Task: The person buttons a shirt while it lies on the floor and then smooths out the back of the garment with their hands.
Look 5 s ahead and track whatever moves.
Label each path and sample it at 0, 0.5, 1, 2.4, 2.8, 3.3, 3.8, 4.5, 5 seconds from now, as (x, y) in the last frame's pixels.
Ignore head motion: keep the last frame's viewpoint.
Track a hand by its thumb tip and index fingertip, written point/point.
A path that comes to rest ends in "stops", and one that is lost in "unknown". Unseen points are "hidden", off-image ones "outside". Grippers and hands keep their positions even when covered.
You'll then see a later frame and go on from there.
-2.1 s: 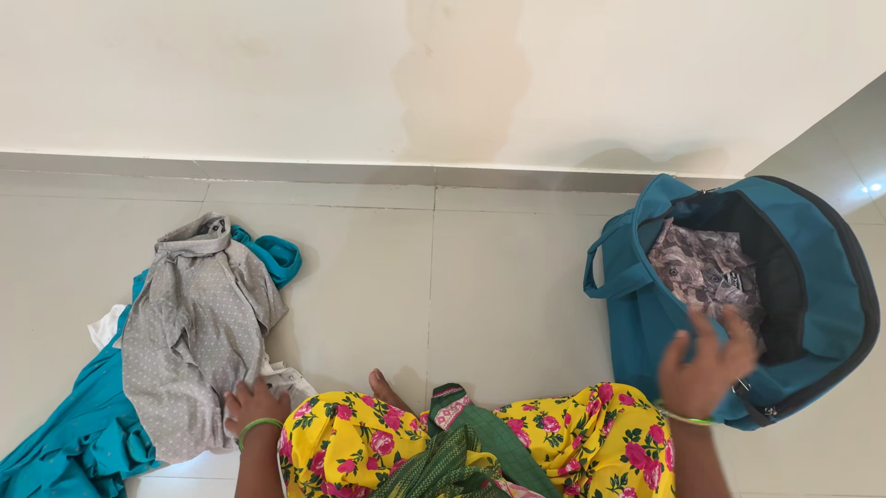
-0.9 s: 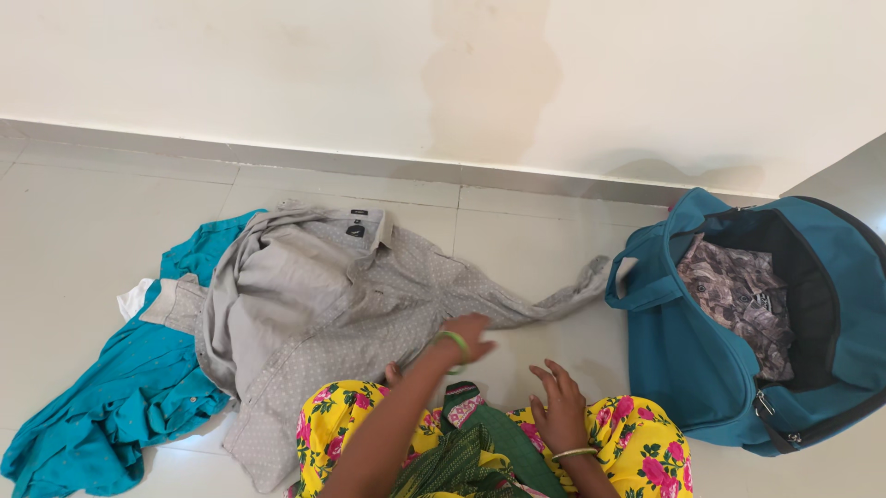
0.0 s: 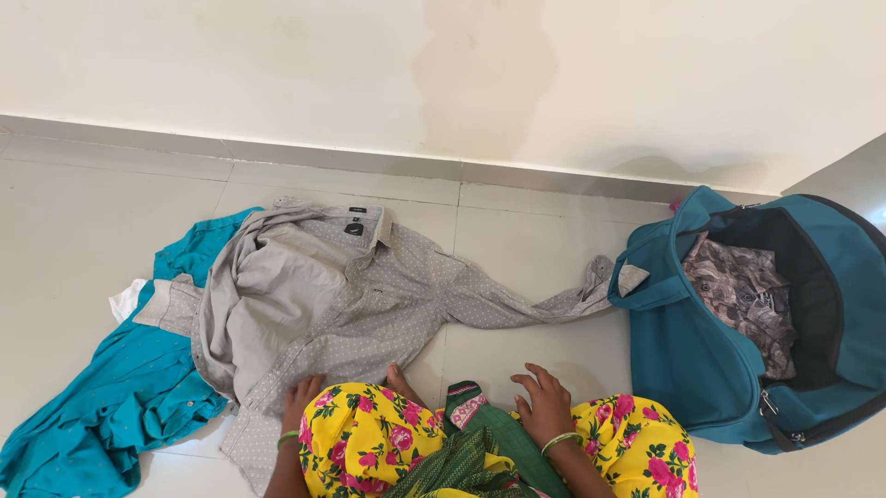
grey dotted button-up shirt: (332, 304) (333, 305) (329, 296) (448, 298) (461, 299) (455, 287) (454, 285) (460, 275) (467, 263)
left hand: (334, 401)/(334, 381) (337, 401)/(336, 381) (340, 315)/(331, 315) (387, 313)/(375, 321) (352, 244)/(336, 232) (389, 303)/(376, 286) (377, 316)/(338, 298) (374, 232)/(358, 223) (409, 291)/(400, 293)
right hand: (518, 400)/(515, 379) (518, 401)/(514, 380) (510, 387)/(510, 369) (565, 322)/(573, 298) (599, 315)/(611, 282) (553, 341)/(569, 320) (518, 359)/(535, 324) (571, 336)/(577, 304) (519, 330)/(505, 306)

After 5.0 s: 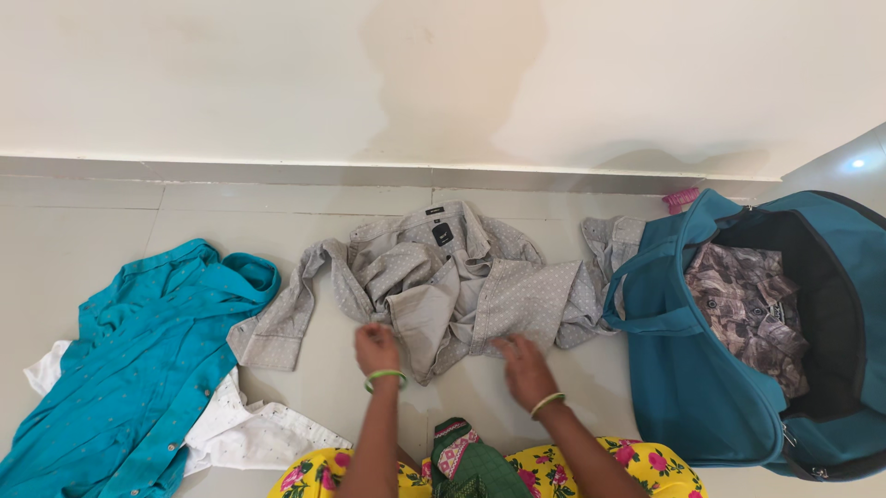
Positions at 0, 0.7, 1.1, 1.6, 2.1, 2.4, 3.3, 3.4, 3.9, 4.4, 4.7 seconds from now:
grey dotted button-up shirt: (450, 290) (449, 296) (456, 311) (471, 347) (475, 329) stops
left hand: (385, 325)/(374, 328) (417, 350)/(405, 342) (416, 361)/(413, 332) (432, 453)/(433, 447) (463, 423)/(466, 405) (456, 435)/(463, 412) (466, 461)/(461, 447) (465, 443)/(463, 432) (450, 418)/(456, 400) (456, 419)/(453, 411) (464, 417)/(462, 412)
right hand: (513, 367)/(496, 341) (518, 377)/(510, 363) (553, 384)/(546, 365) (538, 444)/(522, 417) (518, 440)/(497, 408) (514, 437)/(495, 406) (509, 427)/(499, 405) (510, 419)/(499, 398) (509, 416)/(498, 402) (508, 408)/(506, 404) (514, 403)/(514, 395)

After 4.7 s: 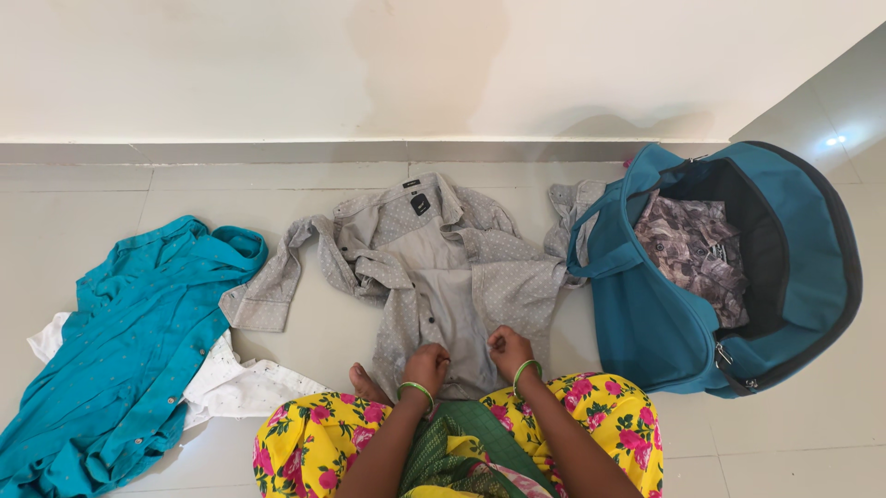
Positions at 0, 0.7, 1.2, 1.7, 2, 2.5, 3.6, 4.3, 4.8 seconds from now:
right hand: (492, 351)/(493, 343) (475, 367)/(478, 349) (468, 373)/(469, 352) (469, 373)/(468, 352) (467, 373)/(468, 352) (470, 368)/(468, 356) (464, 374)/(456, 360) stops

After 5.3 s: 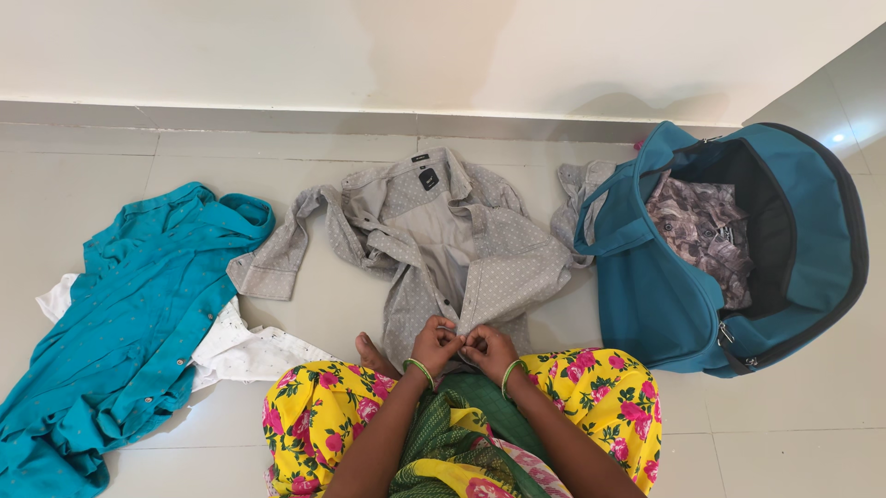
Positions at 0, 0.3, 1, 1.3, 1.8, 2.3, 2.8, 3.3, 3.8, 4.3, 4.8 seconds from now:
left hand: (462, 340)/(452, 326) (461, 340)/(450, 328) (460, 339)/(452, 334) (459, 338)/(448, 331) (460, 337)/(448, 327) (462, 338)/(451, 326) (462, 354)/(443, 314) (456, 359)/(427, 320) (446, 318)/(448, 297) (399, 281)/(387, 275) (378, 237)/(369, 216)
right hand: (465, 350)/(470, 344) (463, 352)/(471, 346) (463, 353)/(471, 347) (463, 353)/(471, 345) (463, 348)/(469, 343) (465, 343)/(467, 342) (474, 342)/(467, 321) (471, 352)/(466, 330) (472, 353)/(454, 337) (473, 356)/(458, 341) (471, 260)/(458, 239)

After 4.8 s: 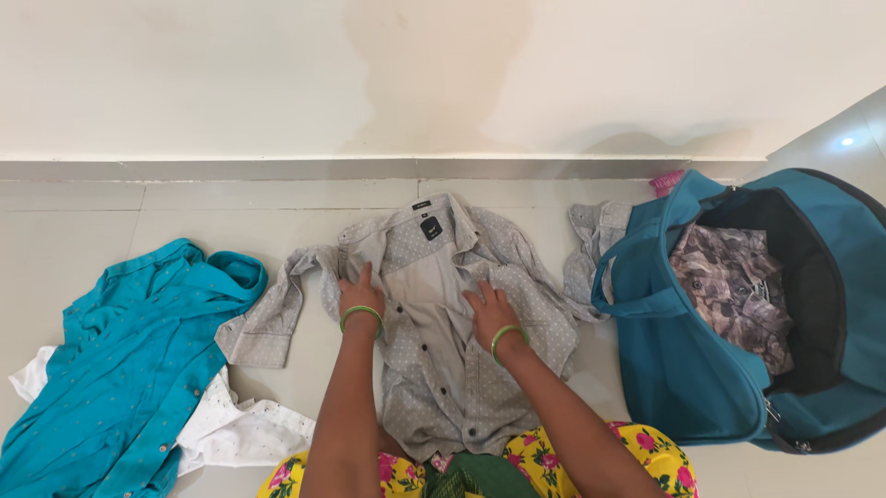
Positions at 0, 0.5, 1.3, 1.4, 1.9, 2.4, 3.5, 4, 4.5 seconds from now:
left hand: (377, 289)/(367, 265) (379, 278)/(372, 279) (455, 375)/(458, 359) (449, 390)/(451, 369) (445, 386)/(448, 363) (451, 382)/(446, 374) (456, 375)/(452, 370) stops
right hand: (480, 317)/(465, 293) (474, 282)/(479, 255) (477, 372)/(471, 355) (480, 388)/(475, 368) (476, 389)/(466, 365) (477, 382)/(470, 367) (488, 375)/(484, 359) (485, 375)/(483, 365) (479, 376)/(479, 371)

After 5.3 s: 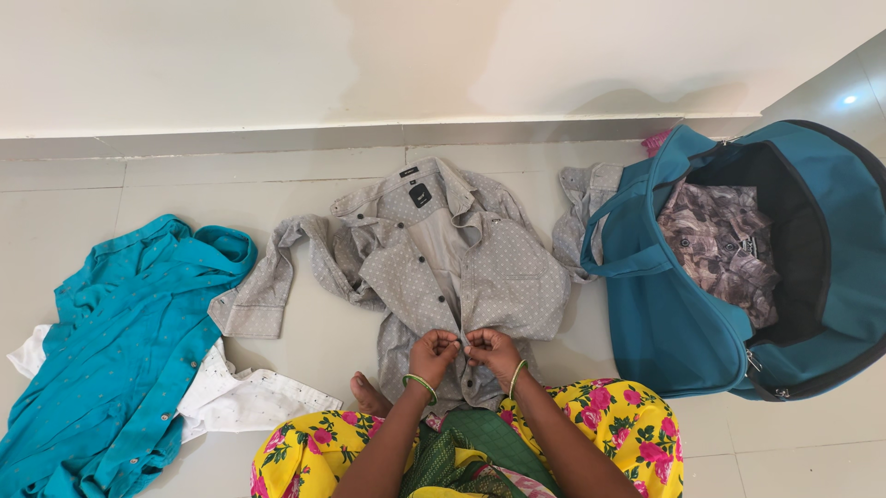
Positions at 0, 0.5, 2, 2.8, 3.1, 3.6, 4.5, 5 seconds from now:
left hand: (457, 344)/(454, 340) (457, 344)/(455, 340) (458, 342)/(456, 343) (457, 341)/(444, 330) (455, 341)/(441, 330) (457, 346)/(442, 329) (449, 344)/(438, 332) (453, 347)/(454, 329)
right hand: (467, 348)/(466, 340) (469, 348)/(466, 340) (463, 352)/(466, 344) (461, 355)/(465, 348) (461, 354)/(466, 347) (465, 344)/(465, 344) (471, 341)/(474, 340) (481, 326)/(475, 315)

